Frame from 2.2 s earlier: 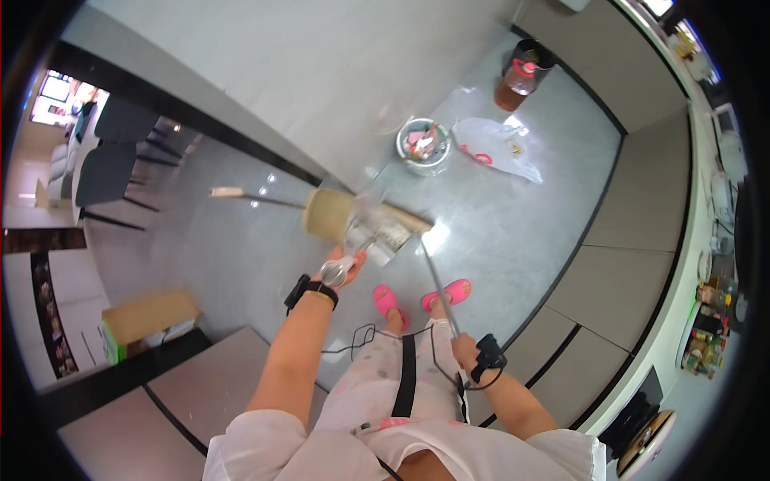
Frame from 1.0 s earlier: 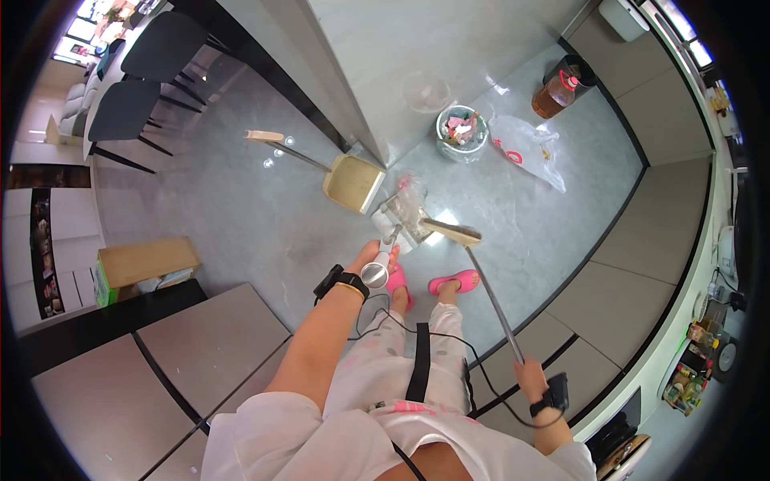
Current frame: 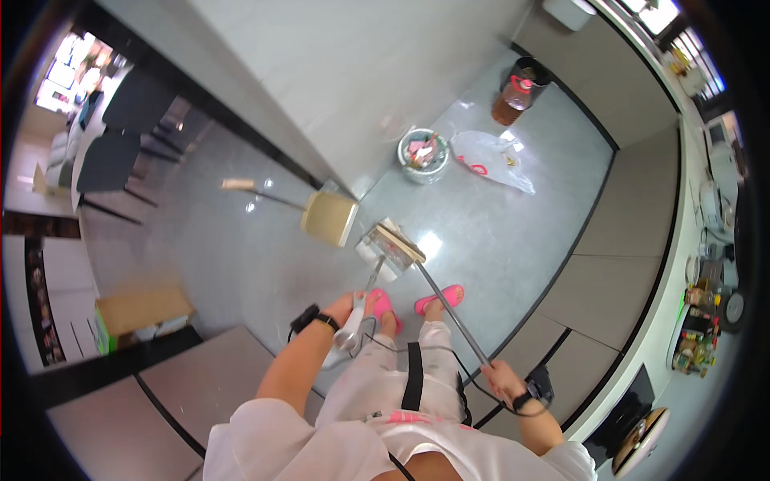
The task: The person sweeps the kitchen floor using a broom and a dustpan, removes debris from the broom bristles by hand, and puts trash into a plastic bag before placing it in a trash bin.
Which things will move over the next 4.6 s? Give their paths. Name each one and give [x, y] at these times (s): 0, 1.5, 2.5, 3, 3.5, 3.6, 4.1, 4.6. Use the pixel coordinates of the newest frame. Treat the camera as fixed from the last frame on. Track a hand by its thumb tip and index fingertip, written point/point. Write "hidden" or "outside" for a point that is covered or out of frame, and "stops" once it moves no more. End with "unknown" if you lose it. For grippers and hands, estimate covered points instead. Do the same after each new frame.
beige broom with metal handle: [443, 298] [633, 144] [614, 143] [611, 149] [609, 146] [610, 145] [609, 142] [607, 91]
white long-handled dustpan: [380, 262] [590, 52] [566, 61] [566, 60] [564, 53] [564, 51] [569, 44] [566, 34]
crumpled clear plastic wrapper: hidden [562, 62] [551, 74] [548, 76] [538, 75] stops
left hand: [366, 292]/[366, 297] [579, 75]/[574, 72] [550, 101]/[545, 102] [550, 101]/[544, 98] [547, 103]/[543, 100] [546, 102]/[542, 99] [555, 100]/[550, 97] [559, 83]/[554, 84]
right hand: [484, 368]/[488, 377] [635, 196]/[632, 201] [628, 193]/[627, 198] [623, 202]/[624, 207] [623, 198]/[624, 204] [624, 197]/[624, 202] [624, 197]/[624, 202] [620, 142]/[622, 141]

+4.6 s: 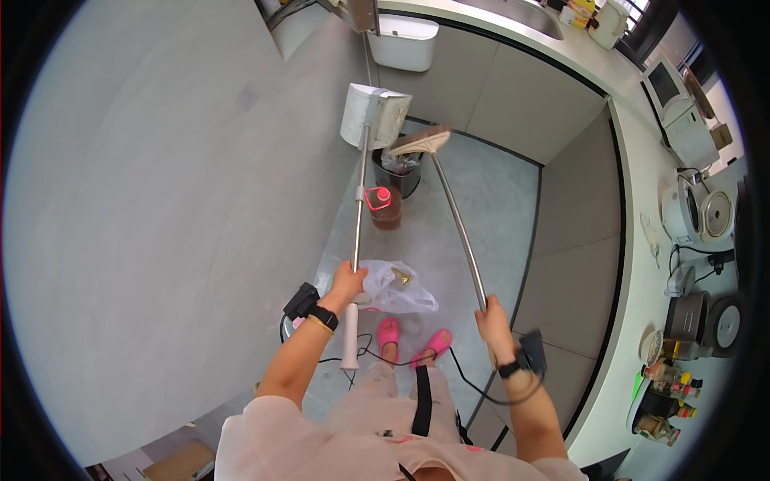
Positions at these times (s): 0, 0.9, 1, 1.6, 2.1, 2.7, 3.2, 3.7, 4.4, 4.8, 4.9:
beige broom with metal handle: [457, 216] [490, 173] [497, 170] [493, 151] [500, 201] [532, 182] [524, 153] [524, 157] [527, 168] [532, 175] [526, 169]
white long-handled dustpan: [365, 154] [366, 201] [392, 203] [477, 205] [467, 195] [474, 200] [477, 119] [415, 116] [433, 123] [490, 182] [490, 194]
left hand: [365, 269]/[360, 274] [325, 332]/[314, 340] [356, 331]/[345, 339] [476, 232]/[474, 238] [478, 201]/[479, 207] [487, 247]/[489, 255] [505, 232]/[502, 242] [447, 225]/[441, 230] [472, 242]/[468, 247] [496, 250]/[494, 260] [494, 254]/[490, 263]
right hand: [481, 310]/[487, 303] [538, 282]/[543, 274] [545, 278]/[551, 268] [519, 187]/[518, 189] [551, 235]/[556, 236] [571, 220]/[573, 226] [572, 220]/[573, 227] [568, 222]/[568, 229] [572, 220]/[572, 228] [565, 212]/[567, 220] [561, 207]/[563, 214]

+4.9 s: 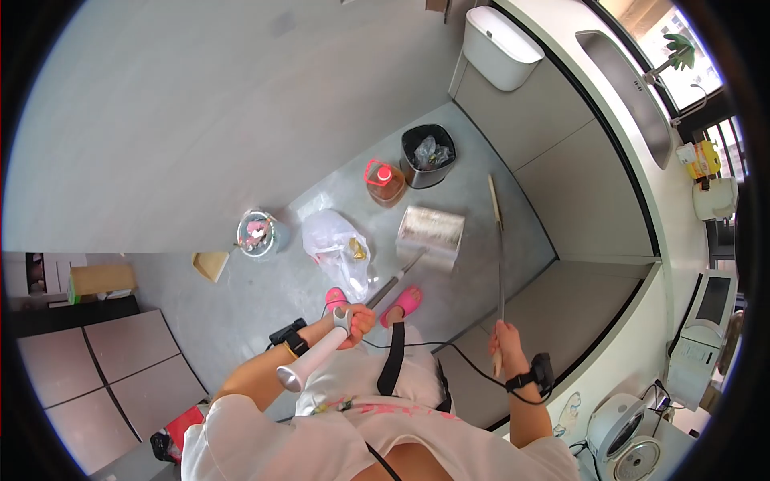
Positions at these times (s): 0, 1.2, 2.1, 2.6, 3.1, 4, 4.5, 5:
beige broom with metal handle: [500, 259] [473, 258] [489, 289] [475, 269] [476, 303] [411, 325] [259, 399] [192, 314]
white long-handled dustpan: [419, 256] [405, 234] [394, 221] [410, 130] [427, 144] [217, 337] [185, 411] [175, 367]
left hand: [371, 309]/[359, 314] [397, 247]/[397, 252] [360, 328]/[353, 334] [354, 266]/[351, 251] [351, 265]/[349, 259] [242, 399]/[242, 400] [213, 444]/[211, 448] [193, 385]/[194, 389]
right hand: [500, 320]/[496, 329] [487, 313]/[492, 316] [490, 354]/[487, 358] [480, 348]/[474, 352] [478, 361]/[472, 366] [455, 385]/[455, 390] [293, 431]/[302, 434] [215, 328]/[220, 330]

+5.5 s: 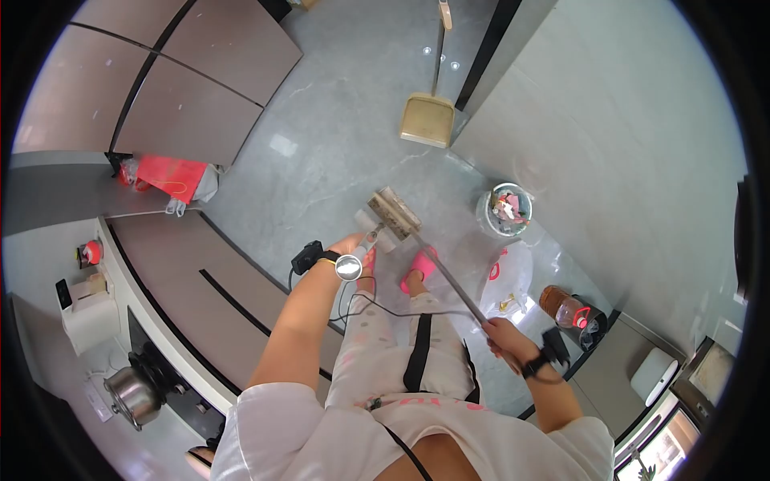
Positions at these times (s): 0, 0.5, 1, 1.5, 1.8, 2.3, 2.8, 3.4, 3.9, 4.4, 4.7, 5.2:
beige broom with metal handle: [443, 269] [421, 268] [407, 288] [412, 327] [435, 335] [401, 287] [426, 331] [489, 339] [544, 362] [570, 376] [572, 361] [569, 358]
white long-handled dustpan: [377, 231] [369, 230] [353, 243] [362, 255] [370, 244] [381, 233] [394, 251] [416, 257] stops
left hand: [371, 239]/[372, 246] [366, 250]/[365, 258] [341, 266]/[339, 273] [327, 237]/[331, 253] [339, 223]/[340, 241] [365, 216]/[359, 223] [377, 230]/[376, 241] [492, 338]/[491, 338] [514, 413]/[518, 402] [596, 334]/[589, 342] [621, 277]/[616, 276] [628, 290]/[623, 289]
right hand: [483, 326]/[483, 332] [445, 324]/[445, 330] [427, 378]/[422, 379] [403, 407]/[400, 403] [420, 381]/[416, 383] [402, 336]/[395, 340] [406, 413]/[401, 407] [421, 474]/[419, 463] [531, 401]/[545, 391] [555, 390]/[556, 392] [558, 378]/[562, 376] [561, 378]/[566, 375]

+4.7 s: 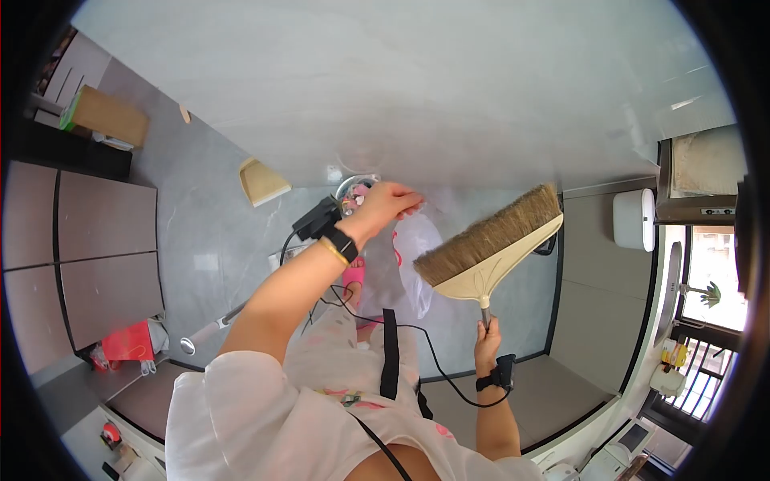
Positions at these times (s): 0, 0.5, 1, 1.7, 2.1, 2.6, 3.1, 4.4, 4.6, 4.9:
beige broom with metal handle: [485, 298] [482, 297] [487, 310] [466, 314] [466, 315] [463, 318] [461, 319] [441, 264] [435, 251] [439, 249]
left hand: [421, 199]/[423, 200] [456, 198]/[454, 201] [356, 191]/[352, 193] [386, 182]/[373, 186] [386, 200]/[376, 181] [386, 203]/[387, 188] [382, 199]/[378, 182] [392, 181]/[386, 183] [392, 180]/[385, 178] [397, 191]/[383, 187]
right hand: [480, 324]/[485, 319] [488, 320]/[492, 313] [493, 335]/[496, 333] [475, 336]/[478, 333] [474, 335]/[476, 333] [472, 338]/[474, 335] [470, 338]/[473, 335] [453, 276]/[457, 271] [448, 259]/[449, 256] [452, 258]/[453, 256]

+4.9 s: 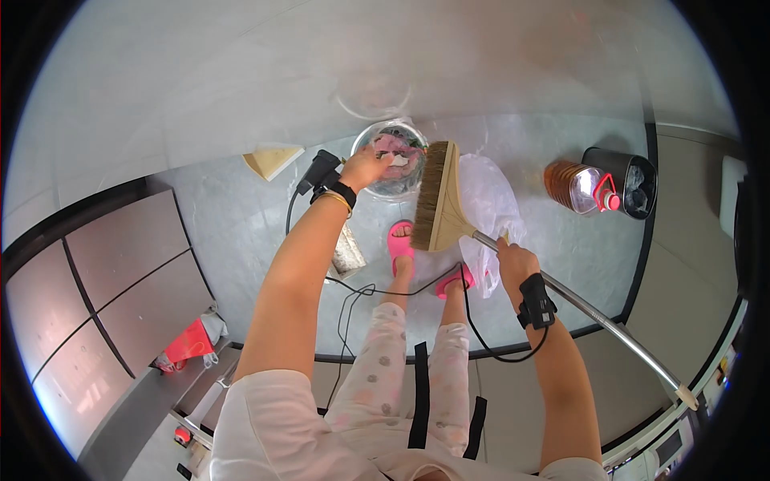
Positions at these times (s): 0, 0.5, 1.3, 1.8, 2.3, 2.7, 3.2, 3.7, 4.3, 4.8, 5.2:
beige broom with metal handle: [485, 239] [511, 324] [489, 428] [399, 470] outside [230, 473] [235, 461] [249, 337] [246, 372] [248, 392] [208, 442]
white long-handled dustpan: [346, 255] [346, 255] [346, 255] [346, 255] [346, 255] [346, 255] [316, 259] [307, 253] [320, 240] [314, 252] [322, 255]
left hand: [400, 156]/[384, 149] [392, 286]/[388, 289] [447, 265]/[454, 275] [352, 395]/[374, 393] [250, 410]/[247, 393] [186, 370]/[199, 356] [210, 384]/[213, 378] [208, 359]/[219, 354] [211, 325]/[211, 328] [213, 358]/[221, 358] [236, 389]/[247, 392]
right hand: [506, 254]/[506, 250] [487, 293]/[488, 294] outside outside outside outside outside [287, 394]/[295, 376] [294, 417]/[289, 423] [297, 435]/[291, 438] [237, 473]/[239, 474]

